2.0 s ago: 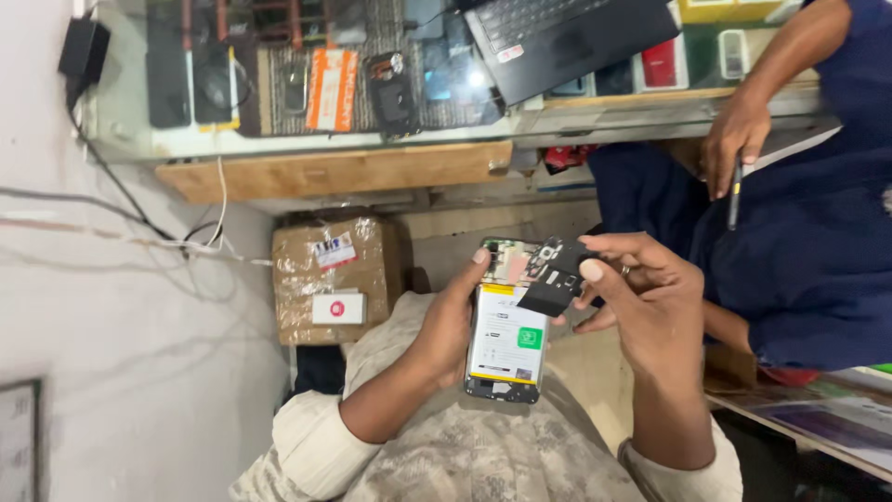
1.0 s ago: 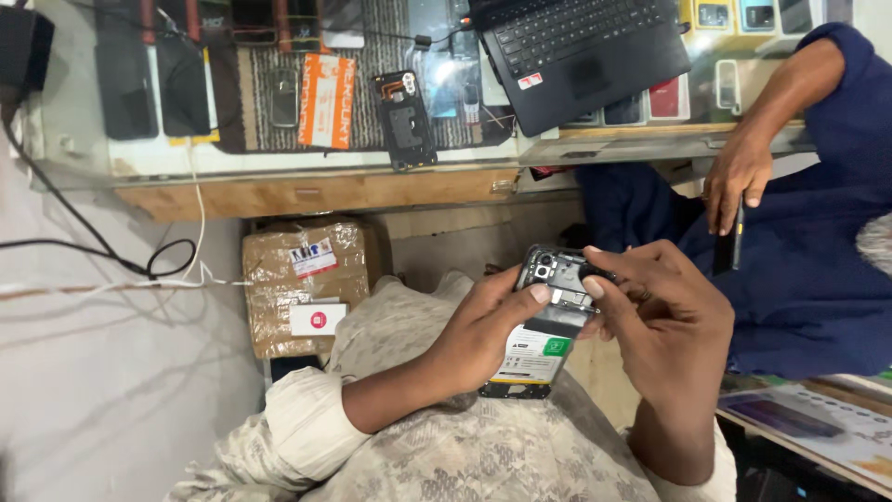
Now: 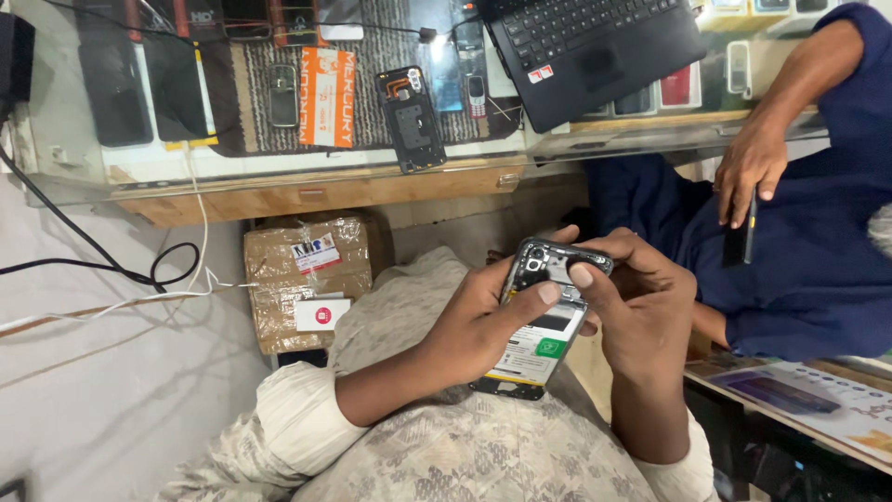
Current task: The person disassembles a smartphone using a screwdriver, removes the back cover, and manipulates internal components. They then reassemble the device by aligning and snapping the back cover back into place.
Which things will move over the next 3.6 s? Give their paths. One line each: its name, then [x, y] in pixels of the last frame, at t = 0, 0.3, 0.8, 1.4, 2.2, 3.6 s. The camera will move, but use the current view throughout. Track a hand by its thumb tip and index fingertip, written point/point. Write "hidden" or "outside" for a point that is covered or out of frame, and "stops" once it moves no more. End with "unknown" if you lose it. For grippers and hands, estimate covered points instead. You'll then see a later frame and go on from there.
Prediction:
opened smartphone with exposed battery: [544, 321] [559, 349] [593, 404] [553, 409] [404, 260] [488, 251]
black motherboard cover plate: [560, 275] [573, 304] [598, 358] [544, 360] [383, 223] [492, 209]
left hand: [551, 291]/[571, 241] [573, 314]/[593, 272] [611, 374]/[624, 351] [539, 360]/[561, 314] [377, 205]/[398, 183] [503, 209]/[528, 219]
right hand: [574, 265]/[575, 252] [626, 298]/[605, 276] [635, 345]/[629, 330] [561, 351]/[557, 328] [466, 149]/[469, 143] [509, 197]/[511, 176]

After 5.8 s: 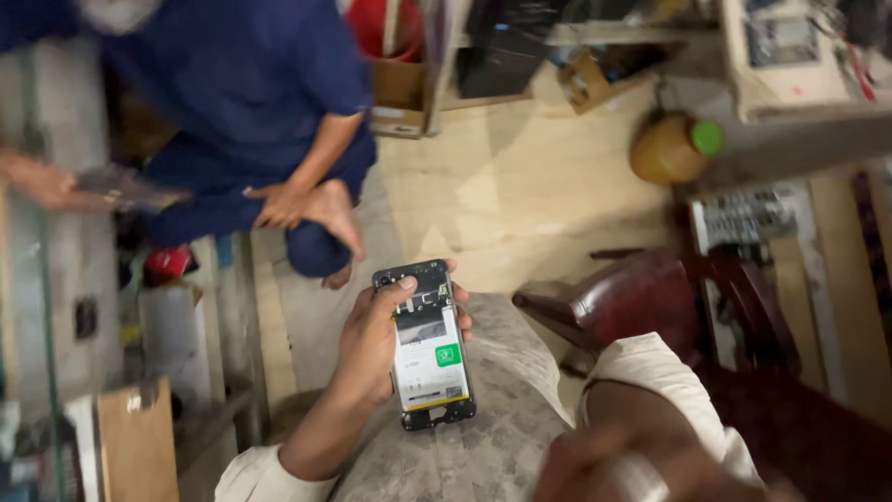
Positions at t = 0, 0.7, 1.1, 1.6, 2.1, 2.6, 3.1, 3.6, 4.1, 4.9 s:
opened smartphone with exposed battery: [425, 344] [692, 164] [747, 72] [833, 18] [874, 34] [875, 35] [809, 42] [749, 64] [713, 49] [705, 71]
black motherboard cover plate: [417, 293] [697, 127] [754, 40] outside [854, 4] [857, 3] [790, 8] [720, 37] [710, 43] [699, 65]
green and yellow screwdriver: hidden hidden [859, 47] [859, 47] [889, 26] outside outside [763, 16] [760, 20] [754, 21]
left hand: [409, 283]/[448, 272] [702, 105]/[713, 125] [768, 19]/[771, 50] outside outside/[848, 3] outside outside [736, 20]/[720, 12] [727, 28]/[698, 17] [715, 53]/[691, 45]

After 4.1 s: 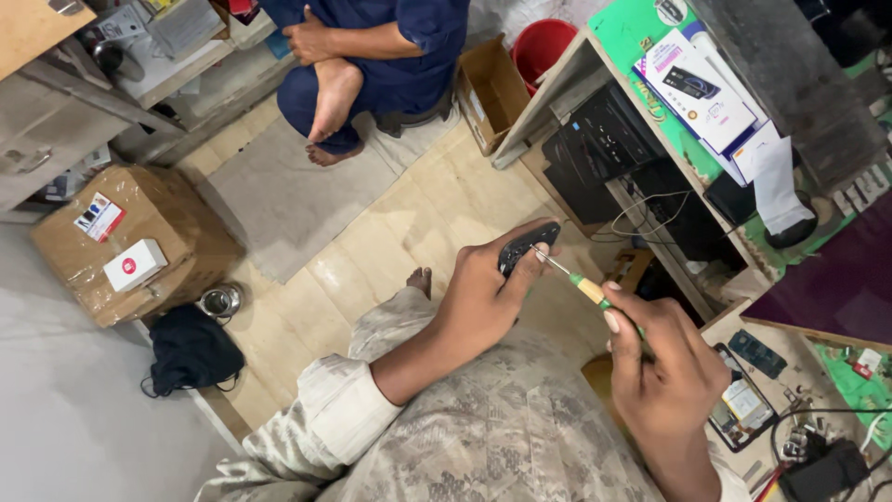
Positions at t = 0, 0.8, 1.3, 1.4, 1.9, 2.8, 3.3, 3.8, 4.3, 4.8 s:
opened smartphone with exposed battery: [524, 254] [517, 272] [490, 282] [488, 286] [429, 238] [150, 203] [15, 157] outside outside outside
black motherboard cover plate: [527, 247] [519, 262] [490, 273] [488, 278] [429, 231] [135, 190] outside outside outside outside
green and yellow screwdriver: [592, 291] [589, 287] [561, 290] [555, 298] [494, 245] [144, 155] [8, 55] outside outside outside
left hand: [543, 249]/[550, 222] [532, 266]/[539, 245] [501, 277]/[506, 255] [500, 281]/[504, 258] [435, 234]/[445, 212] [128, 180]/[139, 166] outside outside outside outside
right hand: [614, 307]/[615, 288] [598, 292]/[615, 291] [564, 301]/[569, 290] [564, 297]/[567, 288] [488, 247]/[492, 236] [115, 160]/[107, 146] outside outside outside outside

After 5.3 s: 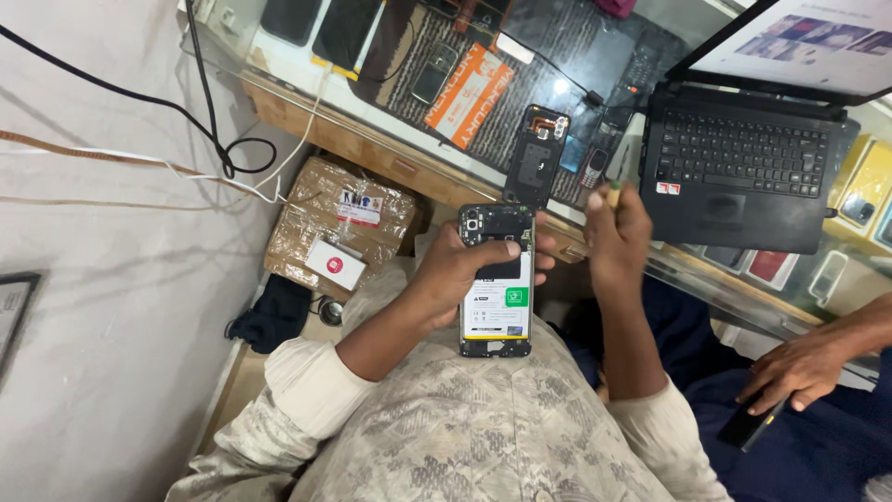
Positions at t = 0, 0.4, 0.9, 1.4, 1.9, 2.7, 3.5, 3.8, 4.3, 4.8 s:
opened smartphone with exposed battery: [496, 282] [524, 284] [538, 288] stops
black motherboard cover plate: [496, 233] [527, 234] [548, 242] [550, 240] stops
green and yellow screwdriver: [613, 195] [609, 267] [605, 299] [578, 302] [621, 283] [616, 273] [569, 284] [622, 280] [585, 292] [590, 279]
left hand: [517, 249]/[539, 220] [543, 254]/[568, 222] [530, 271]/[562, 252] [527, 272]/[552, 268] [543, 288]/[564, 271] [534, 288]/[549, 278] [535, 286]/[544, 276] [533, 290]/[564, 273] [531, 287]/[552, 277] [534, 285]/[539, 273]
right hand: [593, 194]/[591, 198] [581, 263]/[586, 259] [574, 271]/[582, 262] [559, 273]/[568, 257] [574, 265]/[578, 255] [572, 263]/[575, 258] [569, 279]/[564, 257] [573, 262]/[578, 254] [573, 281]/[564, 257] [564, 274]/[573, 265]

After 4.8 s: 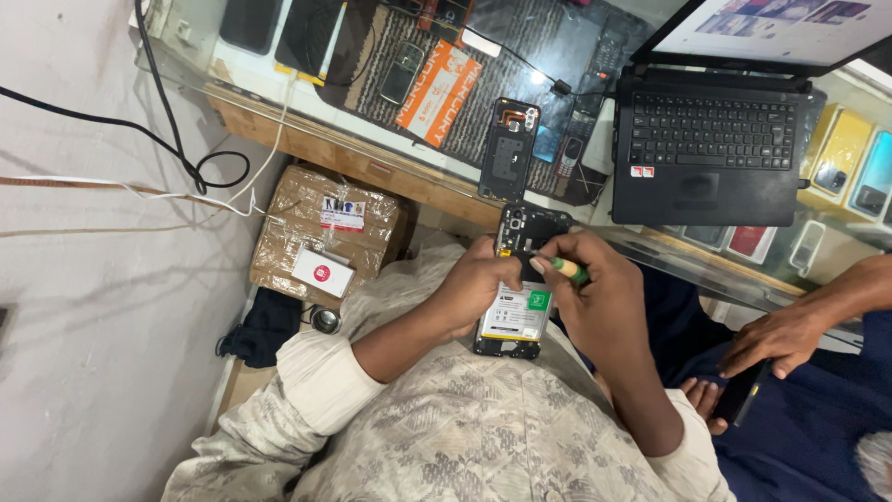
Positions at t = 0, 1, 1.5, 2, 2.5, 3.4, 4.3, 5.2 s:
opened smartphone with exposed battery: [523, 283] [520, 287] [517, 287] [509, 246] [510, 238] [499, 242] [499, 242] [487, 231]
black motherboard cover plate: [532, 231] [530, 237] [525, 238] [509, 225] [510, 229] [501, 235] [501, 236] [488, 225]
green and yellow screwdriver: [567, 268] [603, 266] [612, 249] [566, 288] [567, 288] [566, 278] [557, 274] [546, 268]
left hand: [515, 278]/[519, 266] [510, 289]/[541, 265] [533, 274]/[556, 254] [527, 243]/[541, 239] [519, 245]/[537, 228] [506, 251]/[520, 228] [503, 255]/[515, 238] [492, 241]/[503, 227]
right hand: [541, 266]/[549, 255] [556, 253]/[554, 249] [610, 245]/[584, 234] [570, 301]/[584, 284] [570, 301]/[583, 282] [566, 278]/[580, 272] [558, 271]/[567, 268] [543, 267]/[548, 255]

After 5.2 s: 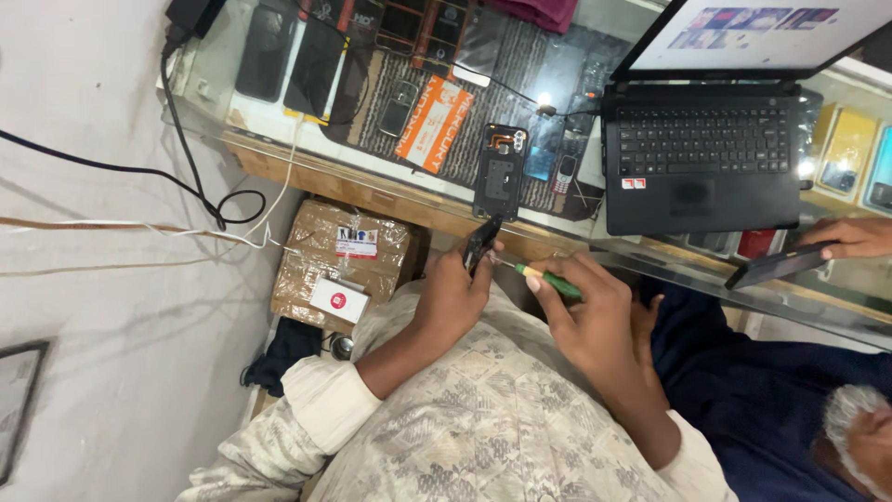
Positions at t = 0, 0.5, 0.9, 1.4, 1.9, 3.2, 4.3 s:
opened smartphone with exposed battery: [481, 245] [473, 231] [441, 244] [419, 274] [439, 281] [511, 297] [499, 280]
black motherboard cover plate: [482, 240] [474, 225] [429, 204] [399, 234] [423, 237] [518, 241] [499, 234]
green and yellow screwdriver: [538, 278] [530, 257] [548, 201] [501, 164] [507, 166] [553, 284] [577, 268]
left hand: [487, 255]/[497, 241] [481, 241]/[488, 228] [452, 214]/[460, 197] [404, 237]/[432, 215] [430, 243]/[460, 219] [523, 259]/[524, 264] [506, 236]/[511, 247]
right hand: [534, 276]/[539, 265] [522, 260]/[532, 247] [548, 209]/[540, 184] [479, 153]/[491, 148] [489, 157]/[497, 151] [541, 283]/[539, 265] [571, 274]/[580, 259]

